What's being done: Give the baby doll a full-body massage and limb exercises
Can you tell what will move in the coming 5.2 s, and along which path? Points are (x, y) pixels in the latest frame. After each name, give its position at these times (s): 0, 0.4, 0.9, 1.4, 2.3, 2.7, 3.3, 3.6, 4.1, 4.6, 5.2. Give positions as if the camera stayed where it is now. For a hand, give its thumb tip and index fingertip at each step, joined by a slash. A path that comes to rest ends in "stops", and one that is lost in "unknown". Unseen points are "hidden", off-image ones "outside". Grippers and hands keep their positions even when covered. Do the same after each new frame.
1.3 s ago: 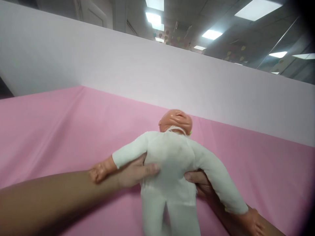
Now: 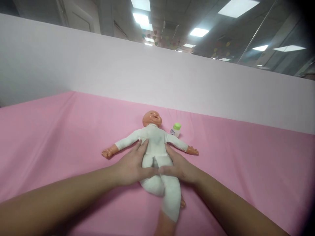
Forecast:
baby doll in white clothes: (155, 146) (155, 148) (154, 146) (154, 147) (150, 159) stops
left hand: (155, 170)/(149, 139) (139, 172)/(147, 139) (137, 160)/(150, 140) (151, 171)/(149, 140) (145, 131)/(146, 130) (156, 115)/(154, 114) (153, 120)/(151, 116) (149, 120)/(149, 116) (153, 120)/(151, 116) (149, 120)/(148, 116) (152, 119)/(151, 116)
right hand: (161, 168)/(156, 143) (168, 172)/(158, 145) (170, 166)/(161, 142) (158, 166)/(161, 142) (163, 140)/(163, 134) (160, 116)/(158, 115) (154, 120)/(159, 118) (159, 121)/(160, 118) (154, 121)/(159, 118) (160, 123)/(160, 118) (160, 119)/(160, 119)

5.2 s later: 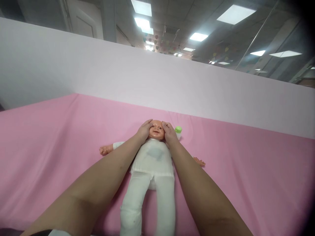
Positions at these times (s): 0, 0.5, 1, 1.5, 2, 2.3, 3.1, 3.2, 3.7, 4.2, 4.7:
left hand: (154, 122)/(153, 119) (155, 125)/(153, 121) (155, 123)/(154, 121) (155, 125)/(153, 121) (154, 123)/(153, 121) (153, 125)/(152, 120) (152, 122)/(152, 120) (152, 122)/(152, 120) (156, 123)/(155, 122) (151, 121)/(152, 121) (150, 128)/(149, 125)
right hand: (162, 123)/(162, 122) (157, 127)/(161, 121) (161, 123)/(161, 122) (159, 126)/(161, 121) (160, 122)/(160, 121) (161, 126)/(161, 121) (161, 124)/(161, 121) (161, 125)/(161, 121) (159, 123)/(161, 122) (162, 125)/(161, 122) (160, 130)/(159, 129)

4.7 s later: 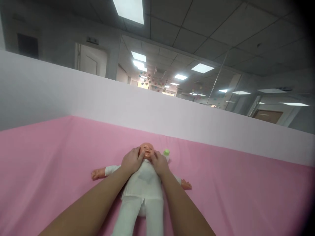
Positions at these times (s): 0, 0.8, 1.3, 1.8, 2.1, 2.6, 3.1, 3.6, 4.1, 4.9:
left hand: (144, 151)/(142, 149) (142, 149)/(143, 153) (148, 153)/(144, 153) (146, 152)/(145, 152) (145, 151)/(145, 153) (148, 155)/(145, 152) (146, 152)/(145, 152) (148, 156)/(144, 153) (146, 152)/(146, 152) (148, 154)/(144, 153)

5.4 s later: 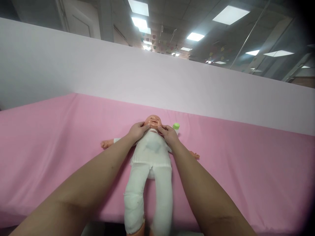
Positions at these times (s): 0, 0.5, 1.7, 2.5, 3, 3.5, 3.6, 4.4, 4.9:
left hand: (152, 124)/(151, 125) (151, 124)/(150, 126) (153, 125)/(150, 126) (151, 124)/(150, 125) (158, 118)/(156, 117) (175, 110)/(176, 119) (175, 111)/(175, 118) (135, 115)/(147, 118) (119, 112)/(136, 113)

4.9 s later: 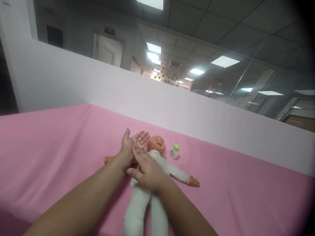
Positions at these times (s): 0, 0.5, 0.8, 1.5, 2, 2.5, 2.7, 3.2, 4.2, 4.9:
left hand: (132, 128)/(145, 131) (130, 128)/(148, 132) (132, 129)/(149, 132) (127, 128)/(145, 131) (138, 131)/(156, 136) (129, 128)/(147, 131) (136, 130)/(153, 135) (127, 127)/(146, 130) (131, 128)/(149, 131) (151, 151)/(153, 153)
right hand: (128, 172)/(133, 145) (134, 163)/(139, 143) (126, 176)/(132, 146) (128, 176)/(131, 148) (132, 166)/(139, 143) (129, 174)/(131, 149) (128, 173)/(135, 145) (131, 168)/(133, 148) (130, 169)/(133, 146) (157, 174)/(149, 167)

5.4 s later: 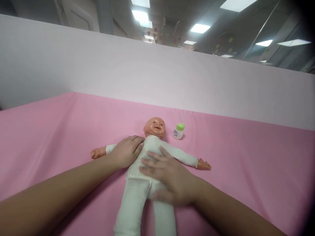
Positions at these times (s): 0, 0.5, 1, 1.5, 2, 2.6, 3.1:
left hand: (144, 144)/(147, 141) (154, 195)/(169, 174) (148, 150)/(152, 139) (146, 147)/(150, 138) (154, 202)/(170, 179) (147, 148)/(150, 138) (146, 147)/(149, 138)
right hand: (151, 201)/(139, 169) (167, 147)/(160, 138) (166, 148)/(160, 140) (150, 204)/(140, 171) (168, 149)/(163, 142) (164, 156)/(159, 144) (156, 176)/(149, 153)

